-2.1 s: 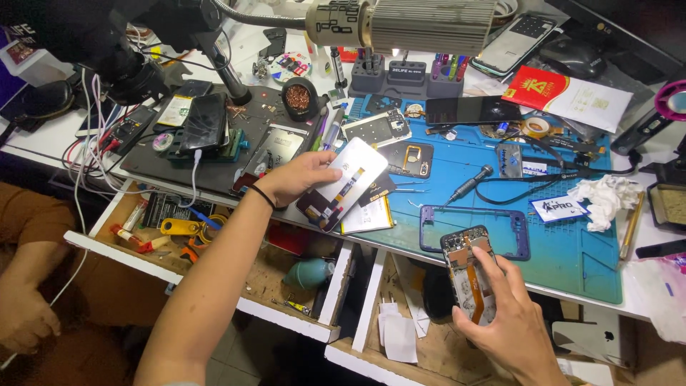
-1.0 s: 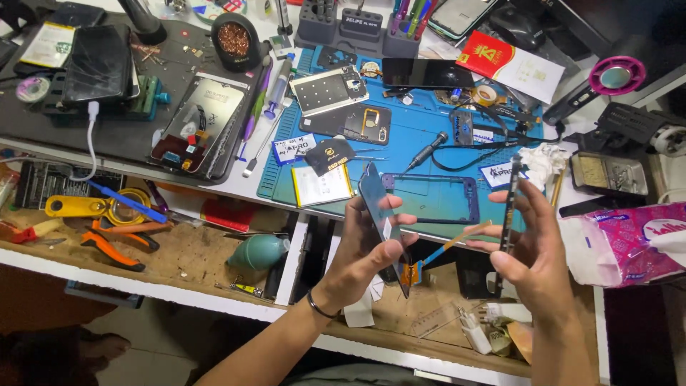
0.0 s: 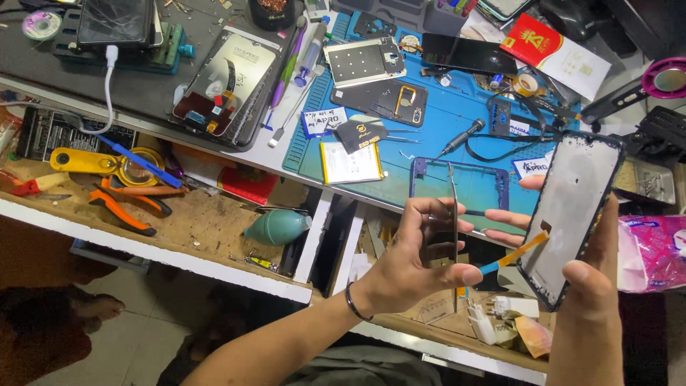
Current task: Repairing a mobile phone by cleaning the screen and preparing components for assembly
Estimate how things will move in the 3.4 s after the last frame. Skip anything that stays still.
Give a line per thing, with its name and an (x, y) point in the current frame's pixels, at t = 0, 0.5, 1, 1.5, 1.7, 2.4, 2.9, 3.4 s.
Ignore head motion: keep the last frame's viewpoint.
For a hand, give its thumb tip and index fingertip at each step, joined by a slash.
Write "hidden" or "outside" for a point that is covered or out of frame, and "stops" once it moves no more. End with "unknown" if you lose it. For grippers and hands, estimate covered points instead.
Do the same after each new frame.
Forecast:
phone display panel with flex cable: (454, 238) (445, 230) (429, 248) (354, 134) (345, 129) (350, 141) stops
phone chassis with grey metal plate: (570, 218) (595, 219) (620, 187) (625, 220) (652, 229) (671, 237) (672, 238) outside
left hand: (469, 275)/(451, 214) (464, 257)/(441, 202) (411, 228)/(449, 217) (352, 146)/(357, 117) (345, 135)/(348, 119) (342, 124)/(322, 122) (501, 258)/(522, 227) outside
right hand: (568, 262)/(578, 176) (594, 267)/(613, 181) (606, 233)/(647, 133) (635, 255)/(633, 178) outside/(618, 186) outside/(641, 187) (672, 268)/outside outside

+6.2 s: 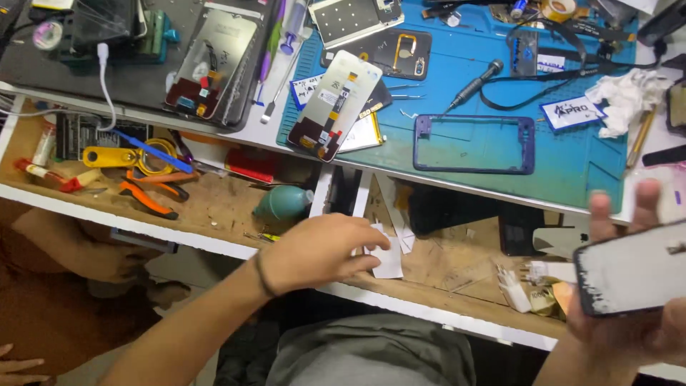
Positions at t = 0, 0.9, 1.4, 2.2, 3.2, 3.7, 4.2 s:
phone chassis with grey metal plate: (638, 270) outside (669, 226) (659, 235) (660, 245) (574, 229) hidden
small white paper sheet: hidden hidden (539, 240) (623, 266) (409, 255) stops
left hand: (375, 260)/(383, 250) (542, 246)/(545, 246) (505, 245)/(492, 255) (585, 294)/(633, 292) (521, 317)/(537, 251) (505, 300)/(519, 248) (247, 195)/(249, 193)
right hand: (612, 309)/(672, 244) outside (678, 282)/(657, 170) (654, 317)/(584, 198) (663, 311)/(608, 203) (595, 205)/(595, 160) unknown

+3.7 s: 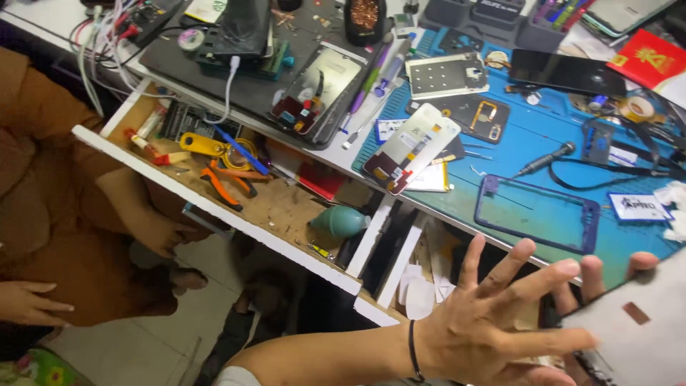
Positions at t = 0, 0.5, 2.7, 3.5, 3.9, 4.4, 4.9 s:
phone chassis with grey metal plate: (638, 327) hidden (630, 298) (620, 288) (626, 288) (648, 293) outside
orange and black rotary glue remover tool: hidden hidden hidden (285, 194) (299, 200) (466, 289) (475, 308)
left hand: (564, 375)/(587, 327) (316, 208)/(318, 207) unknown

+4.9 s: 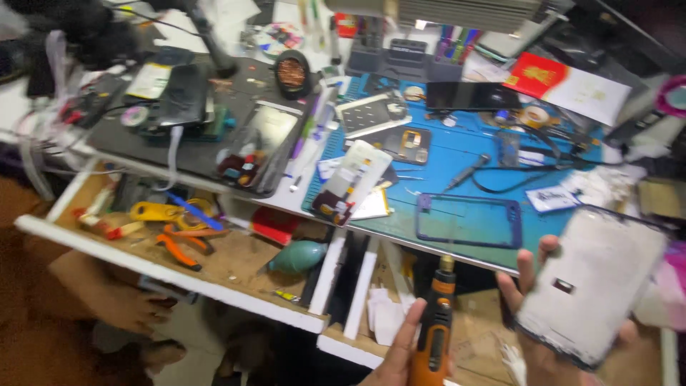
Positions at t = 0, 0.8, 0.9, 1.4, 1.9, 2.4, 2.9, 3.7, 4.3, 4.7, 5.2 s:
orange and black rotary glue remover tool: (430, 316) (450, 344) (457, 344) (470, 324) (471, 325) (480, 327) (478, 322) (469, 329) (470, 323) stops
right hand: (622, 323)/(574, 239) (651, 336)/(570, 246) (648, 338)/(567, 248) (647, 343)/(565, 252) (645, 338)/(555, 250) (641, 338)/(568, 248) (634, 339)/(559, 249) (641, 335)/(566, 247) (638, 332)/(574, 244) (639, 334)/(574, 244) (633, 334)/(565, 246)

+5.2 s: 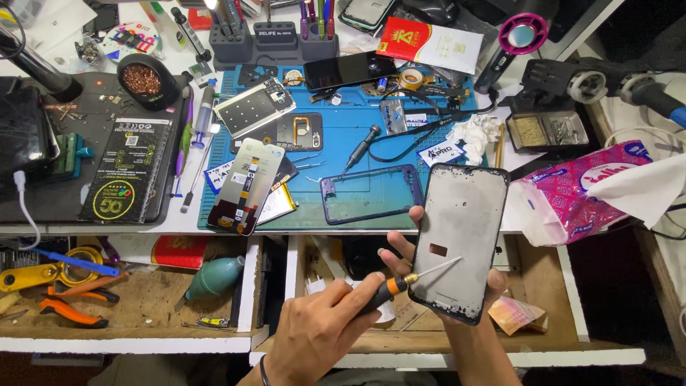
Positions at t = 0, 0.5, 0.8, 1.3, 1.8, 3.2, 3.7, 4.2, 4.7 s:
orange and black rotary glue remover tool: (375, 297) (379, 304) (374, 298) (373, 300) (375, 303) (373, 298) (378, 303) (372, 297) (360, 303)
left hand: (379, 315)/(380, 282) (380, 313)/(379, 278) (377, 312)/(376, 277) (376, 318)/(377, 283) (378, 312)/(377, 276) (379, 317)/(380, 281) (380, 314)/(379, 277) (372, 313)/(373, 277) (361, 325)/(359, 275)
right hand: (488, 273)/(432, 204) (488, 274)/(429, 207) (488, 273)/(434, 204) (488, 273)/(433, 204) (485, 276)/(430, 207) (488, 274)/(433, 204) (487, 276)/(434, 205) (491, 271)/(437, 200) (475, 274)/(446, 195)

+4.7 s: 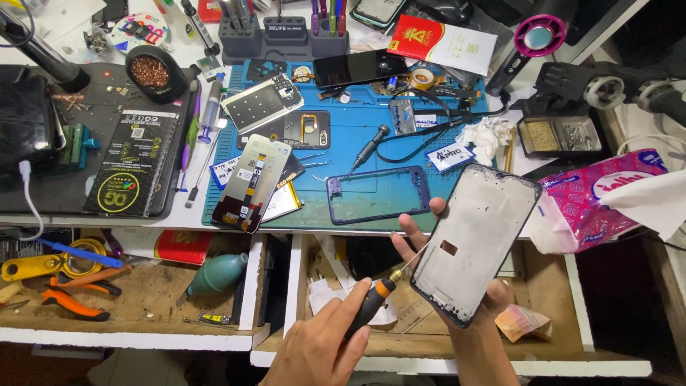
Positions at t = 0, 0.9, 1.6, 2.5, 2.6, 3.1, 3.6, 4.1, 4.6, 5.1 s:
orange and black rotary glue remover tool: (367, 308) (381, 296) (383, 291) (378, 305) (387, 312) (404, 318) (394, 309) (386, 299) (391, 310) (386, 306)
left hand: (367, 331)/(366, 279) (382, 319)/(377, 267) (384, 315)/(378, 264) (372, 324)/(378, 279) (374, 330)/(383, 290) (388, 326)/(406, 299) (378, 327)/(393, 288) (379, 322)/(390, 283) (382, 324)/(392, 287) (376, 326)/(387, 289)
right hand: (488, 285)/(458, 201) (496, 299)/(448, 210) (495, 301)/(431, 218) (523, 269)/(462, 202) (527, 268)/(463, 203) (519, 277)/(448, 213) (519, 277)/(442, 215) (518, 281)/(443, 216) (520, 278)/(452, 213) (522, 278)/(457, 210)

